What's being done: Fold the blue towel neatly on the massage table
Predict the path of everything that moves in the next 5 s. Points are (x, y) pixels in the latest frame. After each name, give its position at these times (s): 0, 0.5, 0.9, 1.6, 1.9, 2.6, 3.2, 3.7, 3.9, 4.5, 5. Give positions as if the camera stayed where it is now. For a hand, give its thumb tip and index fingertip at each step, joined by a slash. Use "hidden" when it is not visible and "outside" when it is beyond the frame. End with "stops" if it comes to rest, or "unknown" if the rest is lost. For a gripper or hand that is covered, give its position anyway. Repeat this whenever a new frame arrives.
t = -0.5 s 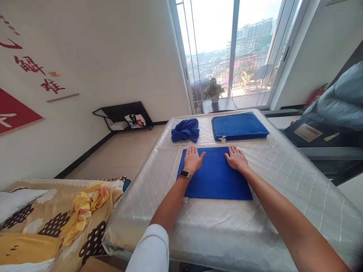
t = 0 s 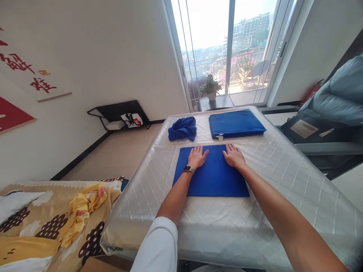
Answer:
blue towel: (210, 171) (210, 171) (210, 171) (210, 171) (210, 171) (210, 171) (206, 172) (209, 179) (219, 201) (247, 137) (237, 114)
left hand: (208, 152)/(203, 147) (194, 153)/(187, 148) (227, 158)/(221, 150) (186, 178)/(182, 168) (219, 189)/(218, 174) (183, 198)/(183, 184) (189, 195)/(185, 190) (168, 199)/(173, 192) (155, 210)/(168, 199) (205, 105)/(206, 107) (216, 123)/(217, 123)
right hand: (224, 151)/(227, 145) (225, 158)/(228, 150) (226, 163)/(228, 153) (227, 163)/(228, 153) (229, 190)/(231, 176) (234, 196)/(230, 185) (241, 186)/(238, 187) (263, 188)/(251, 184) (311, 195)/(298, 181) (290, 92)/(286, 93) (267, 113)/(264, 114)

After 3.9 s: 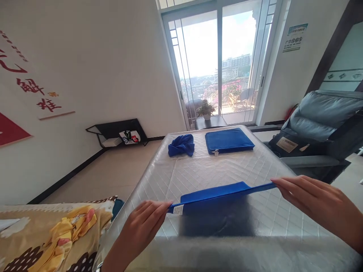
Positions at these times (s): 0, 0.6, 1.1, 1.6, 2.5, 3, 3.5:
blue towel: (216, 193) (237, 152) (229, 132) (229, 138) stops
blue towel: (181, 147) (181, 147) (181, 147) (181, 147) (181, 142) (194, 147) (216, 155)
left hand: (163, 213)/(176, 201) (202, 126)/(203, 127) (211, 139)/(212, 139) (212, 149)/(213, 150) (182, 137)/(181, 136) unknown
right hand: (282, 192)/(270, 180) (264, 118)/(263, 118) (253, 132)/(251, 132) (252, 145)/(250, 145) (250, 144)/(249, 145) (244, 141)/(243, 143) (218, 161)/(213, 159)

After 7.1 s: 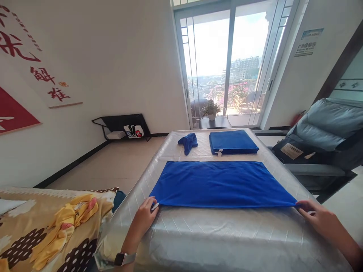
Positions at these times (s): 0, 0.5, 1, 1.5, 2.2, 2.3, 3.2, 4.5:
left hand: (157, 204)/(158, 203) (155, 212)/(157, 208) (184, 181)/(188, 178) (208, 168)/(209, 163) (174, 165)/(171, 161) (173, 165)/(170, 162) (203, 171)/(202, 166) (169, 164)/(166, 160)
right hand: (296, 206)/(295, 205) (302, 216)/(300, 214) (254, 185)/(251, 188) (209, 170)/(209, 163) (256, 167)/(261, 162) (256, 166)/(261, 162) (206, 171)/(207, 164) (258, 167)/(261, 162)

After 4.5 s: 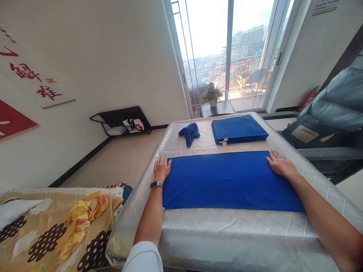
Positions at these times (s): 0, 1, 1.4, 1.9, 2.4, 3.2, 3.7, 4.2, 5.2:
left hand: (171, 160)/(167, 156) (165, 195)/(157, 185) (225, 184)/(221, 173) (167, 187)/(161, 179) (222, 168)/(217, 160) (195, 163)/(192, 157) (205, 162)/(203, 156) (175, 163)/(172, 158) (178, 160)/(178, 156)

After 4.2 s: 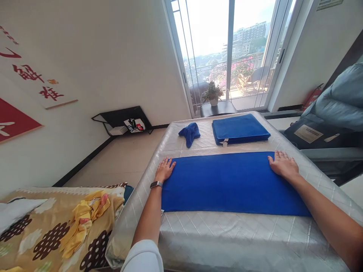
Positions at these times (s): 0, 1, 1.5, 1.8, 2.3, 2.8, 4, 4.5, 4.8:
left hand: (175, 163)/(171, 158) (178, 161)/(177, 156) (220, 163)/(216, 156) (180, 161)/(177, 156) (189, 155)/(185, 152) (202, 161)/(198, 156) (194, 163)/(188, 158) (199, 170)/(194, 162) (213, 180)/(208, 169)
right hand: (271, 156)/(278, 152) (262, 157)/(268, 151) (263, 158)/(269, 152) (263, 157)/(269, 151) (249, 155)/(252, 150) (236, 161)/(237, 154) (248, 160)/(250, 153) (241, 168)/(242, 159) (228, 179)/(229, 168)

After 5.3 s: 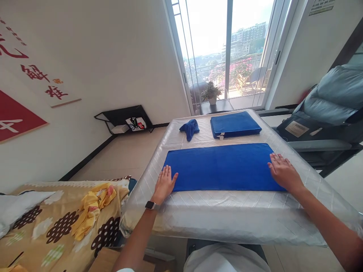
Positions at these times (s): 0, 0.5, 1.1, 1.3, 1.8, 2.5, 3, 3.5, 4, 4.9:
left hand: (178, 175)/(172, 166) (199, 182)/(197, 170) (199, 178)/(197, 166) (221, 179)/(219, 167) (174, 184)/(168, 174) (207, 172)/(204, 161) (188, 172)/(185, 163) (190, 165)/(187, 157) (218, 151)/(216, 146) (175, 154)/(172, 150)
right hand: (268, 165)/(267, 155) (242, 181)/(240, 169) (244, 173)/(242, 164) (222, 176)/(221, 167) (283, 189)/(278, 178) (231, 168)/(230, 158) (250, 170)/(252, 160) (251, 161)/(251, 152) (217, 153)/(216, 147) (260, 147)/(267, 143)

